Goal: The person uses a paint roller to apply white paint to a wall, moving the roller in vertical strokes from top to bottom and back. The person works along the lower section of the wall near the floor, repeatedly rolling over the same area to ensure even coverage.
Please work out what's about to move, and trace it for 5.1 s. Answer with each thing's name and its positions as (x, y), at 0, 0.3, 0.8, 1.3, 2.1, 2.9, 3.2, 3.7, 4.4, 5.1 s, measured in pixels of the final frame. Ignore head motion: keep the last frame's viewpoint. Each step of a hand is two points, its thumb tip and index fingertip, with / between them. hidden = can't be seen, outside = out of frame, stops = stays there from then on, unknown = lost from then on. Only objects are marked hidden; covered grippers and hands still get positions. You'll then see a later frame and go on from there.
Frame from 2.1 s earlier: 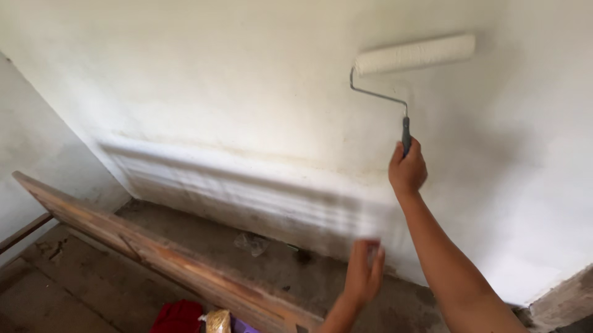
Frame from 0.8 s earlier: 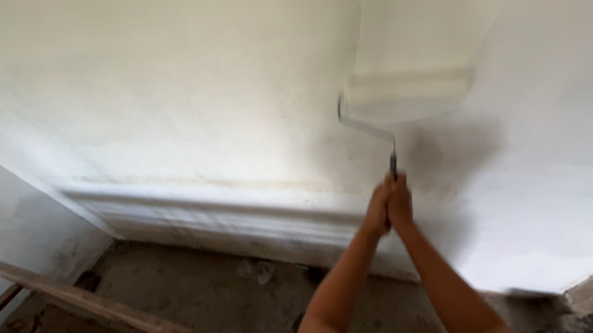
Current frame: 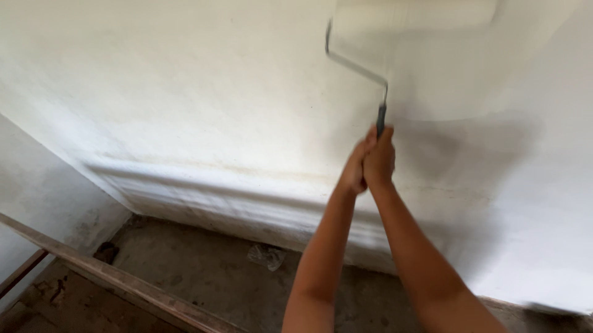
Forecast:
white paint roller with gray handle: (410, 17) (393, 125) (310, 53) (342, 64) (264, 42) (305, 121) (229, 63) (300, 119) (502, 155) (492, 173)
left hand: (371, 139)/(382, 134) (371, 213)/(379, 207) (321, 136)/(327, 122) (325, 168)/(335, 158) (270, 112)/(281, 102) (294, 209)/(304, 199) (245, 128)/(257, 125) (294, 201)/(304, 200) (396, 281)/(408, 281) (405, 287)/(409, 283)
right hand: (374, 133)/(375, 133) (369, 203)/(373, 208) (321, 123)/(328, 120) (327, 162)/(335, 162) (271, 104)/(279, 108) (298, 205)/(301, 204) (245, 122)/(256, 123) (298, 194)/(302, 198) (465, 239)/(459, 244) (464, 247)/(460, 255)

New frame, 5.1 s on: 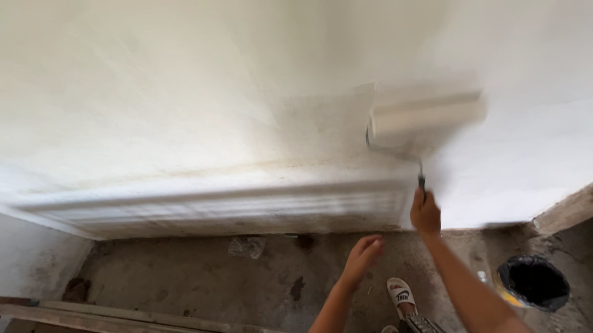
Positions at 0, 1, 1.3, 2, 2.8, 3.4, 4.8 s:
white paint roller with gray handle: (426, 116) (441, 145) (446, 32) (417, 141) (410, 160) (356, 118) (328, 69)
left hand: (376, 243)/(380, 237) (418, 252)/(416, 250) (428, 167)/(401, 157) (422, 208)/(418, 209) (421, 231)/(420, 229) (352, 192)/(358, 191) (335, 157)/(347, 159)
right hand: (419, 190)/(417, 198) (444, 211)/(444, 218) (421, 143)/(421, 148) (405, 214)/(415, 204) (412, 233)/(417, 234) (355, 198)/(351, 194) (337, 171)/(340, 164)

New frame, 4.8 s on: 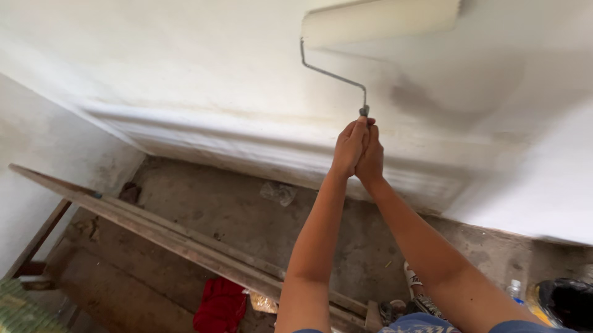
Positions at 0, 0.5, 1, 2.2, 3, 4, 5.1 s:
white paint roller with gray handle: (378, 23) (423, 145) (501, 118) (494, 140) outside outside (325, 31)
left hand: (361, 121)/(373, 126) (419, 210)/(427, 213) (464, 194)/(464, 197) (483, 214)/(490, 220) (386, 75)/(398, 78) (368, 62)/(381, 61) (299, 97)/(306, 101)
right hand: (360, 137)/(365, 131) (402, 226)/(413, 213) (474, 201)/(463, 192) (492, 226)/(482, 217) (390, 87)/(384, 81) (374, 86)/(374, 87) (305, 116)/(311, 103)

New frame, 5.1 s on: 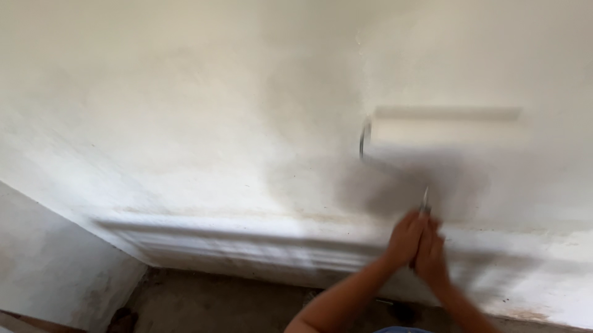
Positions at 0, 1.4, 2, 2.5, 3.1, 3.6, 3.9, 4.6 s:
white paint roller with gray handle: (445, 130) (384, 65) (394, 53) (374, 199) (342, 43) (358, 173) (294, 82) (396, 170)
left hand: (420, 219)/(431, 223) (364, 162)/(375, 173) (355, 175)/(364, 185) (367, 258)/(376, 267) (332, 165)/(343, 176) (354, 242)/(365, 248) (308, 178)/(323, 186) (393, 259)/(401, 260)
right hand: (417, 235)/(423, 218) (381, 179)/(366, 174) (376, 172)/(364, 170) (365, 272)/(364, 257) (353, 158)/(343, 154) (360, 251)/(351, 255) (322, 187)/(315, 188) (404, 267)/(387, 278)

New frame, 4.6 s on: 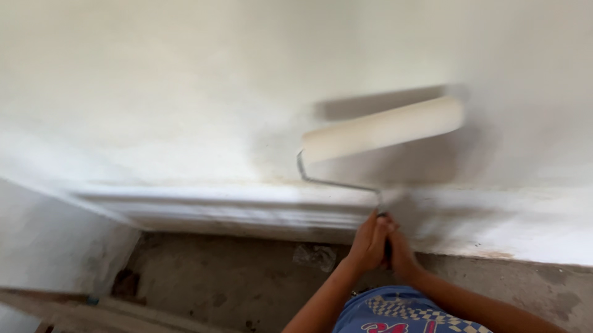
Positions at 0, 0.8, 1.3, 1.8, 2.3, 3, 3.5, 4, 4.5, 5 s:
white paint roller with gray handle: (382, 130) (449, 81) (424, 168) (440, 9) (504, 123) outside (526, 62) (498, 100) (462, 9) (432, 146)
left hand: (380, 221)/(388, 221) (417, 181)/(422, 184) (419, 237)/(424, 242) (460, 149)/(470, 155) (476, 215)/(477, 214) (488, 107)/(491, 110) (495, 170)/(496, 173) (484, 190)/(486, 193) (442, 135)/(447, 142) (431, 218)/(433, 220)
right hand: (392, 227)/(376, 239) (431, 187)/(413, 188) (427, 229)/(414, 231) (470, 163)/(451, 162) (485, 221)/(460, 229) (484, 120)/(458, 129) (482, 178)/(459, 182) (461, 186)/(443, 187) (451, 146)/(424, 146) (442, 201)/(424, 206)

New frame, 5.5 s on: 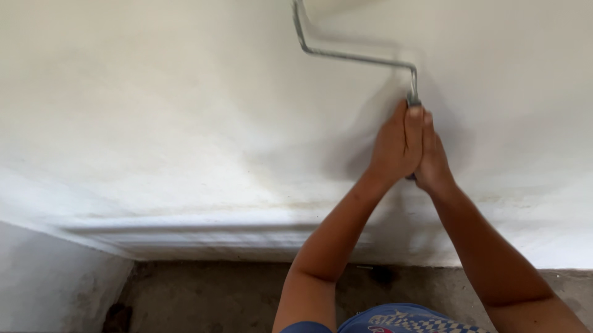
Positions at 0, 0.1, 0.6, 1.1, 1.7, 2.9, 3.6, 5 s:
white paint roller with gray handle: (357, 7) (369, 10) (409, 195) (495, 121) (476, 139) (501, 8) (535, 191) outside
left hand: (412, 121)/(418, 128) (411, 132)/(416, 135) (420, 275)/(427, 284) (485, 219)/(496, 231) (477, 223)/(490, 237) (503, 138)/(517, 149) (550, 289)/(561, 303) outside
right hand: (428, 125)/(399, 137) (429, 125)/(401, 134) (423, 286)/(420, 277) (474, 242)/(468, 223) (468, 242)/(466, 221) (502, 169)/(497, 142) (543, 307)/(541, 296) outside/(590, 264)

